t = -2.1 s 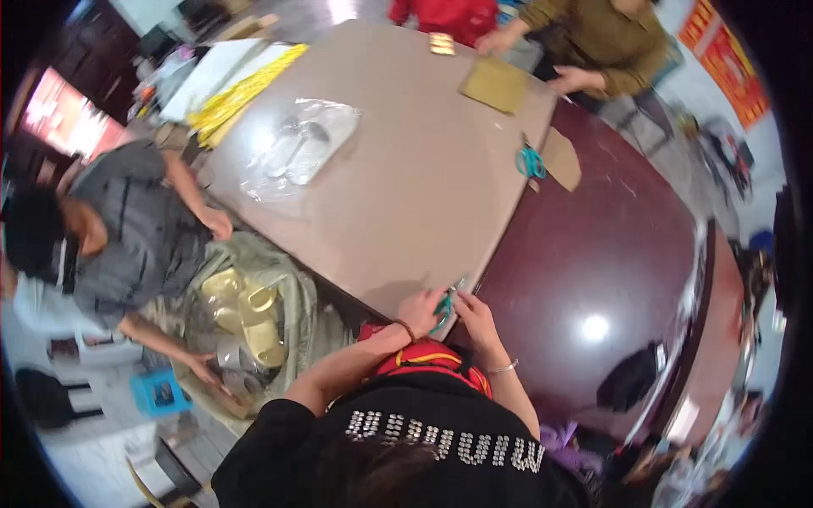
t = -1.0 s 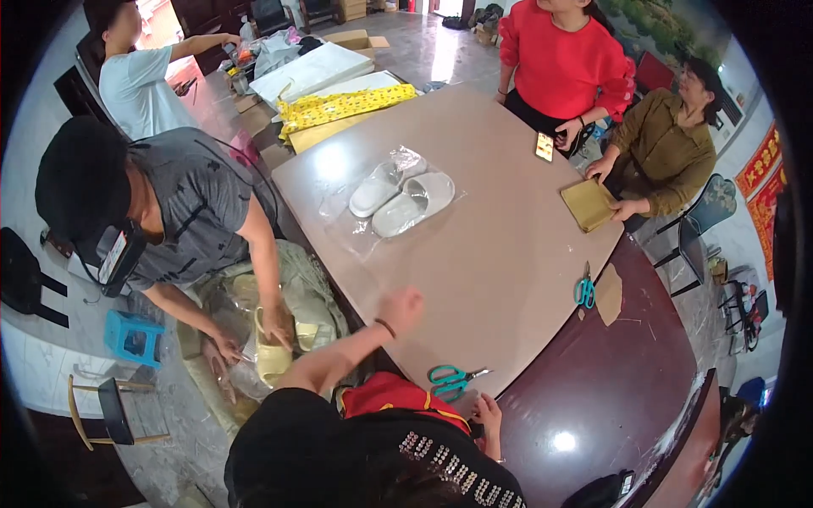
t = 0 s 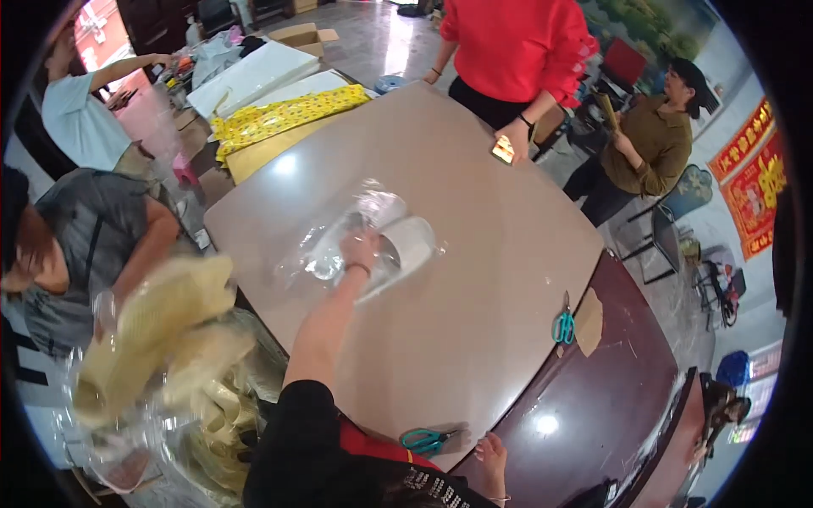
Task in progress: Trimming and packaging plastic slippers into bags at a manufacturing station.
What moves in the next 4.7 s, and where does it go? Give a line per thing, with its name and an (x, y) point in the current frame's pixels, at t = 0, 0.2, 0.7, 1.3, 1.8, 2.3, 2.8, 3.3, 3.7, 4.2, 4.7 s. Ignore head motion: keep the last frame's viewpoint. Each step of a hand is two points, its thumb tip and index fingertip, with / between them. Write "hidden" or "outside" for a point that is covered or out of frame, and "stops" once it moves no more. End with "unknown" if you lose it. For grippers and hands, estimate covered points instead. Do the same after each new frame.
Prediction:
pair of light grey slippers: (377, 245) (396, 272) (403, 359) (416, 387) (437, 417) (478, 406) (487, 408) (504, 409) (514, 441) (506, 448) (502, 446)
clear plastic bag: (365, 244) (389, 269) (417, 360) (544, 250) (548, 277) (520, 269) (520, 269) (520, 269) (520, 269) (520, 269) hidden
left hand: (375, 240)/(369, 238) (391, 275)/(390, 272) (379, 354)/(378, 346) (398, 381)/(401, 374) (427, 422)/(435, 415) (486, 408)/(487, 402) (476, 414)/(478, 407) (413, 445)/(425, 433) (414, 437)/(418, 413) (414, 445)/(426, 424) (426, 450)/(433, 430)
right hand: (486, 438)/(487, 431) (491, 403)/(491, 394) (492, 339)/(484, 345) (631, 253)/(623, 244) (536, 317)/(528, 316) (532, 329)/(524, 332) (473, 436)/(480, 428) (511, 402)/(515, 407) (522, 436)/(524, 439) (483, 468)/(502, 461) (491, 450)/(494, 446)

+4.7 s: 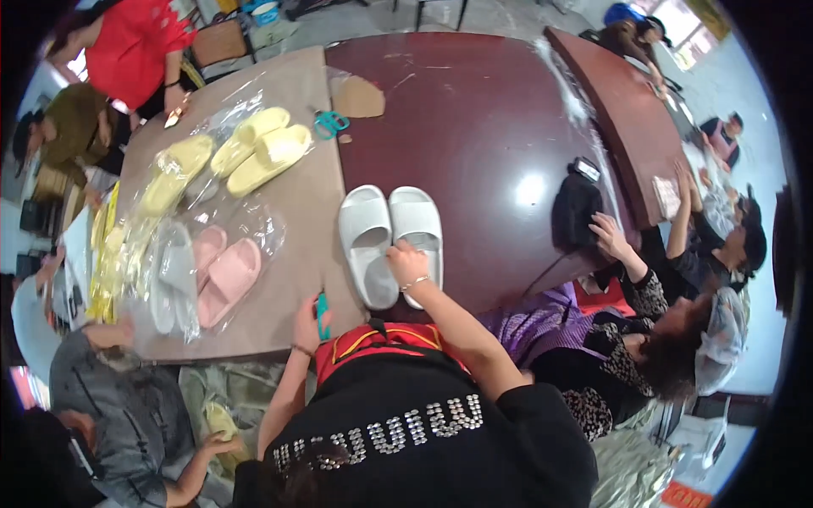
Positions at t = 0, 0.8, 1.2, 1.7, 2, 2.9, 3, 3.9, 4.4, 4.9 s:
teal-handled scissors: (323, 311) (368, 284) (338, 287) (332, 307) (337, 309) (294, 307) (309, 304) stops
pair of light grey slippers: (393, 245) (391, 244) (393, 244) (400, 245) (402, 246) (381, 241) (381, 241) (397, 233) (422, 215) (475, 217)
left hand: (330, 313)/(319, 295) (374, 293)/(379, 271) (339, 297)/(334, 275) (334, 313)/(323, 298) (341, 314)/(327, 298) (300, 313)/(294, 307) (308, 307)/(304, 300) (340, 301)/(343, 293) (344, 314)/(344, 309) (342, 306)/(344, 304)
right hand: (391, 257)/(391, 252) (397, 270)/(398, 267) (395, 288)/(394, 275) (414, 197)/(419, 186) (409, 194)/(410, 189) (348, 290)/(346, 284) (354, 289)/(354, 283) (397, 239)/(407, 233) (416, 207)/(423, 205) (476, 203)/(489, 209)

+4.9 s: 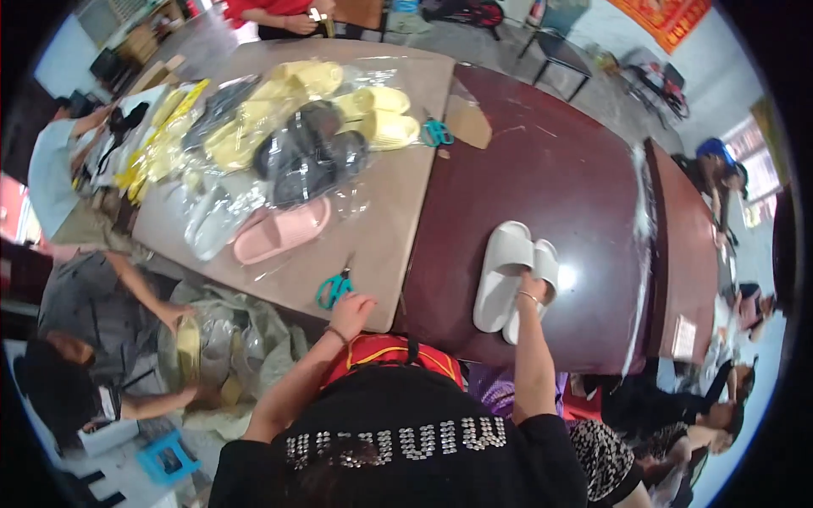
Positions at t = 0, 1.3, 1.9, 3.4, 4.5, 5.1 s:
teal-handled scissors: (337, 287) (345, 281) (350, 280) (367, 250) stops
pair of light grey slippers: (516, 281) (524, 261) stops
left hand: (370, 302)/(371, 301) (355, 291)/(348, 280) (350, 289)/(341, 266) (154, 95)/(141, 83) (350, 162)/(366, 137) (225, 46)/(214, 25)
right hand: (526, 269)/(533, 280) (425, 252)/(419, 274) (399, 220)/(405, 219) (402, 234)/(409, 240) stops

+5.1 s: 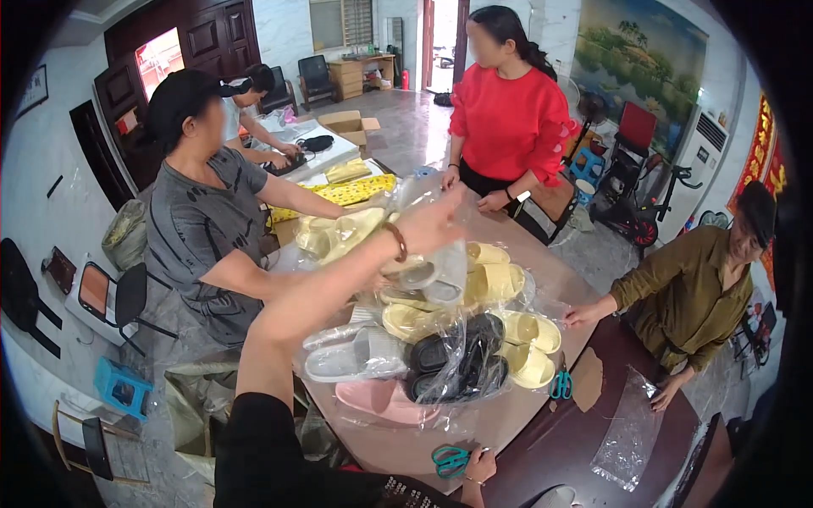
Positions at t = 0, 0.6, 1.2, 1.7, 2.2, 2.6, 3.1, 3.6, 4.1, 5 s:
teal-handled scissors: (453, 460) (453, 460) (453, 460) (453, 460) (453, 460) (453, 460) (437, 465) (432, 469) (431, 484) outside
left hand: (462, 232)/(459, 191) (376, 183)/(354, 159) (364, 198)/(346, 167) (437, 447)/(447, 434) (362, 473)/(363, 471) (405, 482)/(414, 472) (428, 473)/(439, 454) (429, 465)/(440, 451) (424, 479)/(443, 469) (465, 492)/(484, 461)
right hand: (480, 447)/(482, 453) (477, 446)/(478, 454) (495, 440)/(490, 446) (478, 438)/(481, 435) (504, 450)/(500, 454) (473, 453)/(467, 460) (469, 446)/(462, 454) (493, 465)/(506, 458) (520, 480)/(516, 477) (478, 483)/(481, 471)

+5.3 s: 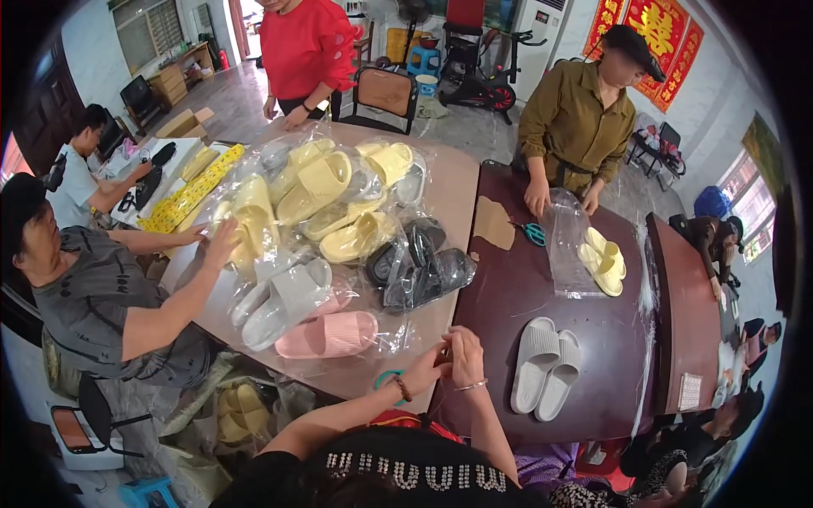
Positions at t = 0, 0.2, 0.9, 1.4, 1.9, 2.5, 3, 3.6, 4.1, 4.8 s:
teal-handled scissors: (390, 382) (390, 382) (390, 382) (390, 382) (390, 382) (404, 384) (359, 378) (374, 368) (393, 383) (332, 346)
thin plastic tie: hidden hidden hidden (415, 337) (445, 352) (474, 367) (436, 372) (413, 361) (433, 366) (466, 372)
left hand: (451, 366)/(453, 343) (440, 354)/(446, 347) (430, 355)/(430, 357) (413, 341)/(416, 347) (402, 361)/(403, 367) (385, 390)/(390, 375) (341, 378)/(350, 373) (365, 381)/(363, 362) (368, 396)/(373, 382) (332, 355)/(323, 336)
right hand: (454, 337)/(450, 329) (451, 323)/(435, 335) (460, 315)/(440, 338) (429, 324)/(422, 322) (424, 334)/(420, 330) (479, 368)/(474, 366) (459, 348)/(458, 347) (425, 358)/(422, 359) (442, 323)/(448, 319) (479, 368)/(481, 366)

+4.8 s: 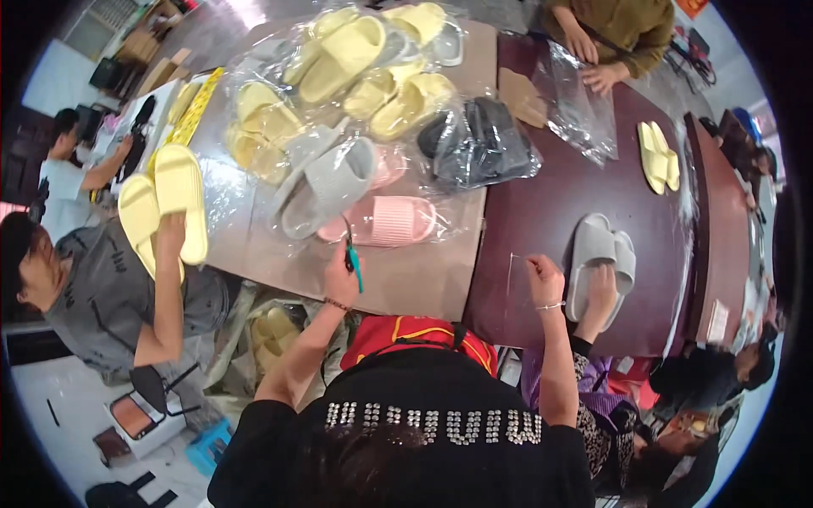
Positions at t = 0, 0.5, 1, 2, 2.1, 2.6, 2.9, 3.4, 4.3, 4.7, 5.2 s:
teal-handled scissors: (352, 258) (390, 272) (406, 281) (310, 282) (304, 280) (302, 248) (302, 253) (377, 222) (447, 255) (444, 266) (482, 283)
pair of yellow slippers: (164, 210) (164, 210) (164, 210) (338, 249) (335, 251) (353, 256) (361, 254) (461, 222) (507, 276) (509, 273) (526, 269)
thin plastic tie: (512, 267) (419, 255) hidden hidden hidden hidden hidden hidden hidden hidden hidden
left hand: (358, 260)/(346, 240) (389, 275)/(391, 252) (403, 289)/(404, 268) (317, 291)/(303, 271) (309, 285)/(294, 266) (305, 257)/(298, 237) (311, 261)/(297, 234) (392, 235)/(372, 197) (445, 266)/(445, 240) (445, 271)/(444, 248) (488, 292)/(496, 268)
right hand: (527, 262)/(528, 259) (429, 270)/(427, 260) (443, 233)/(444, 234) (379, 222)/(381, 207) (379, 227)/(380, 212) (360, 238)/(366, 214) (367, 254)/(373, 220) (461, 195)/(470, 175) (484, 284)/(507, 277) (499, 264)/(513, 260) (505, 269)/(522, 254)

